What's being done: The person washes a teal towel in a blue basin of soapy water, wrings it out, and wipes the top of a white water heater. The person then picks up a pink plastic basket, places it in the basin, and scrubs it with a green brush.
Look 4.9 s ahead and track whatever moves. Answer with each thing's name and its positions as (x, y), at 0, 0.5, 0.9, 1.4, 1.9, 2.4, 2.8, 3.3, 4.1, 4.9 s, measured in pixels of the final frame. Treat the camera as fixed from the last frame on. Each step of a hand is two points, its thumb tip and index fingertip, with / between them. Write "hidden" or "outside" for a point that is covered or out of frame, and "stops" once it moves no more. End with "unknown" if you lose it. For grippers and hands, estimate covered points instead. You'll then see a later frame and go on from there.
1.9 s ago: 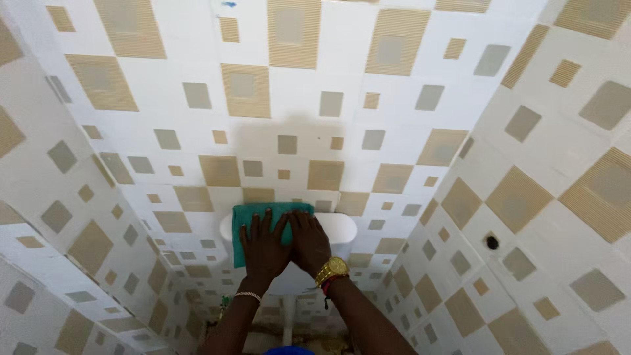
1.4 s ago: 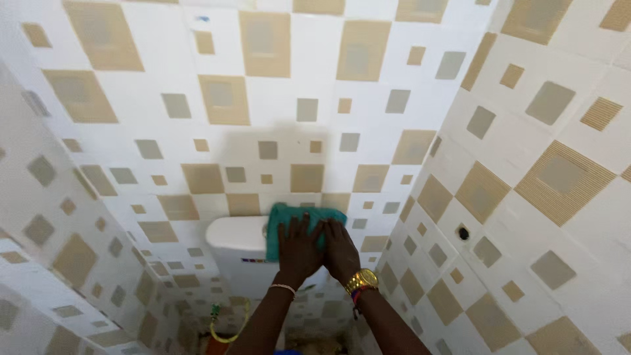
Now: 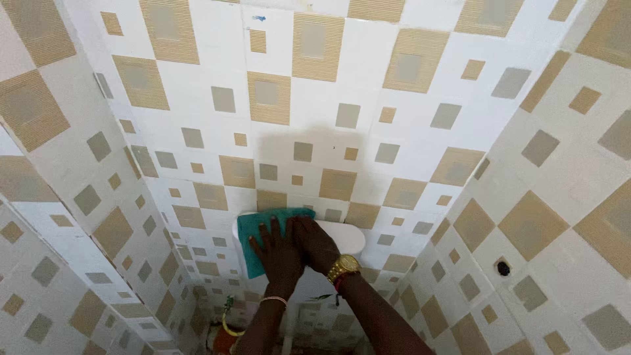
teal towel: (268, 233) (332, 231) (322, 236) (271, 228) (268, 242) (333, 231) (310, 237) (254, 230) (318, 229) (254, 221)
left hand: (301, 248)/(288, 219) (356, 250)/(352, 225) (318, 261)/(332, 240) (264, 246)/(269, 222) (299, 256)/(287, 229) (351, 248)/(353, 228) (301, 260)/(315, 238) (263, 254)/(257, 226) (326, 251)/(334, 231) (271, 227)/(277, 211)
right hand: (301, 250)/(292, 221) (356, 258)/(356, 232) (318, 267)/(334, 242) (260, 248)/(270, 223) (300, 256)/(295, 229) (350, 259)/(356, 232) (294, 262)/(321, 237) (263, 255)/(264, 227) (320, 263)/(330, 239) (268, 255)/(282, 227)

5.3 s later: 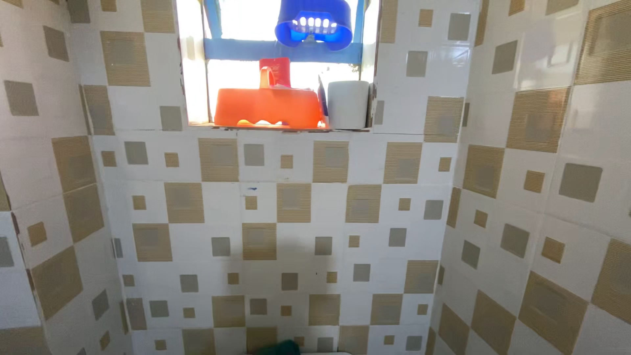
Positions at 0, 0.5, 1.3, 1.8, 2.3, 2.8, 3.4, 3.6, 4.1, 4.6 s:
teal towel: (278, 348) outside outside outside outside outside outside outside outside outside
left hand: (305, 342)/(305, 322) outside outside outside outside outside outside outside outside outside
right hand: outside/(312, 341) outside outside outside outside outside outside outside outside outside

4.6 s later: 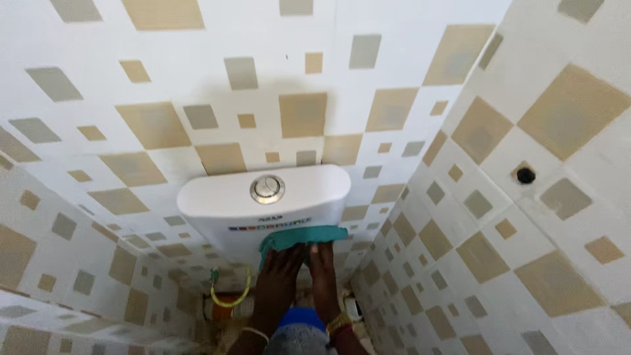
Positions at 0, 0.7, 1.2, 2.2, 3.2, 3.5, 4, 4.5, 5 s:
teal towel: (298, 239) (290, 242) (237, 243) (189, 230) (303, 254) (337, 227) (323, 186) (259, 189) (181, 250)
left hand: (291, 273)/(301, 247) (271, 272)/(287, 247) (253, 261)/(237, 243) (199, 226)/(181, 227) (280, 247)/(294, 231) (305, 233)/(321, 213) (303, 191)/(322, 172) (201, 224)/(231, 219) (163, 246)/(191, 233)
right hand: (316, 251)/(325, 233) (296, 250)/(315, 241) (260, 248)/(257, 249) (204, 269)/(214, 238) (327, 251)/(338, 242) (360, 228)/(373, 213) (339, 181)/(342, 169) (217, 219)/(233, 188) (154, 240)/(167, 226)

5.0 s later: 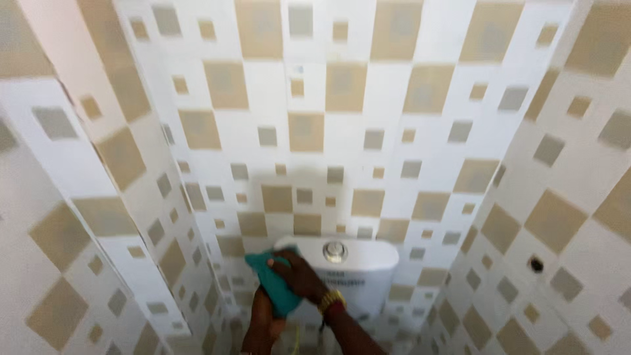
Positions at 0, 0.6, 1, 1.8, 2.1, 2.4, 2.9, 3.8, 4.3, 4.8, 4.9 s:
teal towel: (276, 278) (275, 134) outside outside outside outside (201, 39) (201, 206) outside outside outside
pink plastic basket: hidden outside outside outside outside outside outside (542, 119) hidden hidden hidden
bunch of colorful toothbrushes: hidden hidden hidden hidden hidden hidden outside (391, 38) (378, 204) outside outside
left hand: (263, 274)/(278, 271) (262, 87)/(277, 109) outside outside outside outside outside (189, 137)/(197, 152) (128, 293)/(215, 325) outside outside
right hand: (271, 263)/(274, 258) (299, 107)/(295, 111) outside outside outside outside outside (378, 130)/(350, 55) (370, 261)/(337, 261) outside outside

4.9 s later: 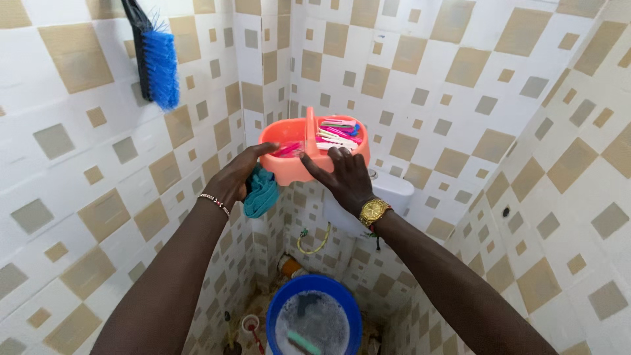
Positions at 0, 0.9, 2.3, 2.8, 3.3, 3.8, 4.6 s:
teal towel: (259, 192) (186, 259) outside outside hidden hidden hidden
pink plastic basket: (312, 150) (232, 204) outside outside outside hidden hidden
bunch of colorful toothbrushes: (338, 135) (258, 186) (30, 333) outside outside hidden hidden
left hand: (275, 142)/(278, 160) (192, 208)/(189, 224) outside outside unknown
right hand: (331, 171)/(305, 155) (255, 213)/(267, 179) (49, 342)/(13, 335) outside outside unknown

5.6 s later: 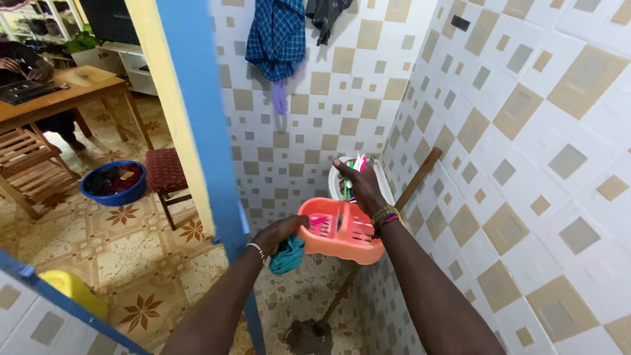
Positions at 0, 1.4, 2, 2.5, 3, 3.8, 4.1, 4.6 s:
teal towel: (287, 254) (300, 191) (346, 170) (339, 175) (337, 176) (341, 151) (370, 171) (412, 247)
pink plastic basket: (341, 231) (333, 170) (328, 171) (329, 169) (329, 172) (372, 139) (398, 154) (457, 236)
bunch of colorful toothbrushes: (355, 173) (363, 182) stops
blue door: (212, 168) (226, 158) (226, 158) (226, 158) (226, 158) (226, 158) (226, 158) hidden
left hand: (308, 221)/(307, 229) (313, 166)/(311, 177) (348, 170)/(346, 164) (343, 175)/(340, 172) (343, 172)/(344, 168) (342, 116)/(346, 134) (384, 135)/(389, 147) (439, 212)/(444, 235)
right hand: (336, 164)/(343, 171) (376, 161)/(378, 172) (358, 160)/(361, 155) (353, 179)/(354, 182) (348, 185)/(359, 179) (376, 157)/(396, 145) (396, 181)/(421, 159) (512, 266)/(498, 258)

